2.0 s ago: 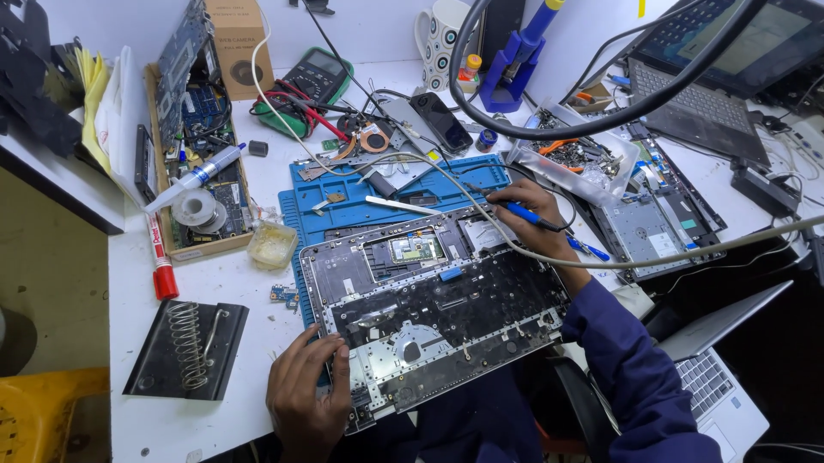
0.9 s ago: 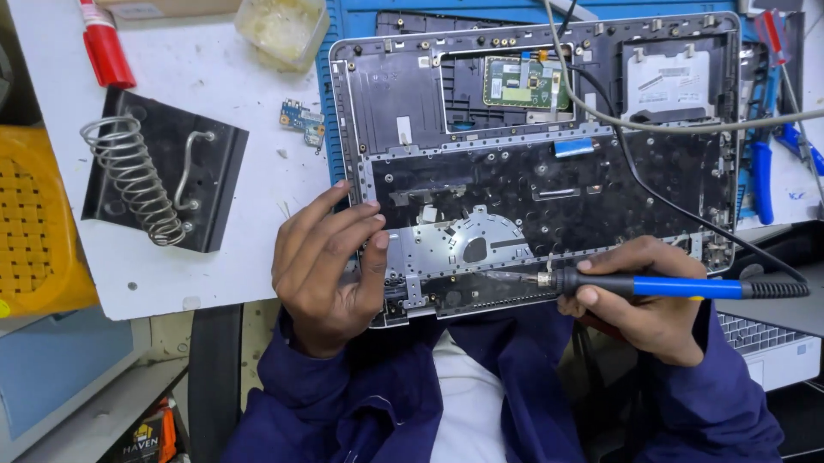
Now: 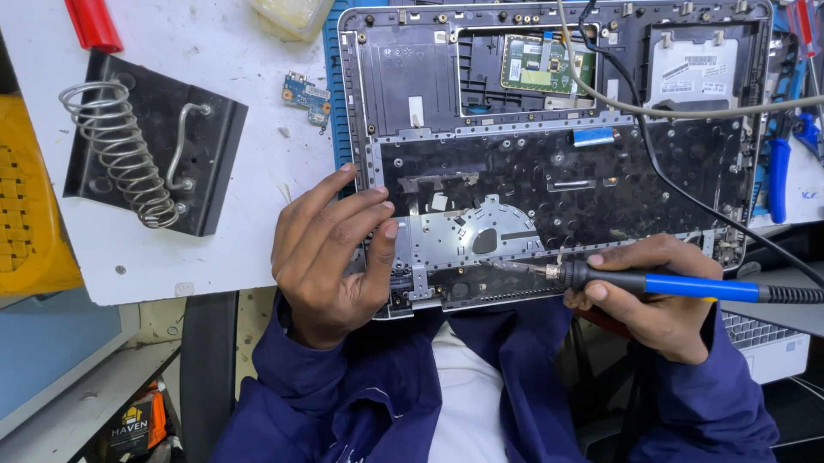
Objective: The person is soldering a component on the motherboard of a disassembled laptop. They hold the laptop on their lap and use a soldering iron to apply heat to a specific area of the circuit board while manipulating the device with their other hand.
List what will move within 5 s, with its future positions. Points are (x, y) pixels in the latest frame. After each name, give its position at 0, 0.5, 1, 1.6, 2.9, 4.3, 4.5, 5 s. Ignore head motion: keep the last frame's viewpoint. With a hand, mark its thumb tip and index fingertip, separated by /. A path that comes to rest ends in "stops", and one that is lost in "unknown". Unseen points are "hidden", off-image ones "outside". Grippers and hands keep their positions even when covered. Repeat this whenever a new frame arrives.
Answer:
blue soldering iron: (641, 283) (640, 286) (658, 286) (644, 292) stops
right hand: (588, 283)/(598, 260) (590, 287)/(601, 262) (614, 303)/(615, 268) (595, 303)/(601, 284) stops

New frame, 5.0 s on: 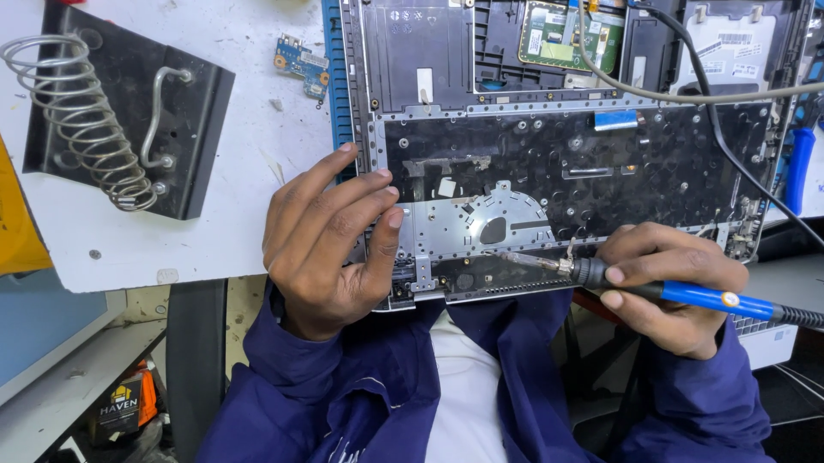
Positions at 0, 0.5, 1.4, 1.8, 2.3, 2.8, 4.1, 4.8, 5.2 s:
blue soldering iron: (659, 289) (685, 286) (671, 286) (671, 286) (672, 286) (671, 287) (682, 283) stops
right hand: (604, 297)/(614, 277) (633, 290)/(648, 268) (619, 288)/(627, 268) (618, 289)/(627, 270) (618, 290)/(628, 270) (618, 290)/(628, 270) (636, 281)/(647, 261) stops

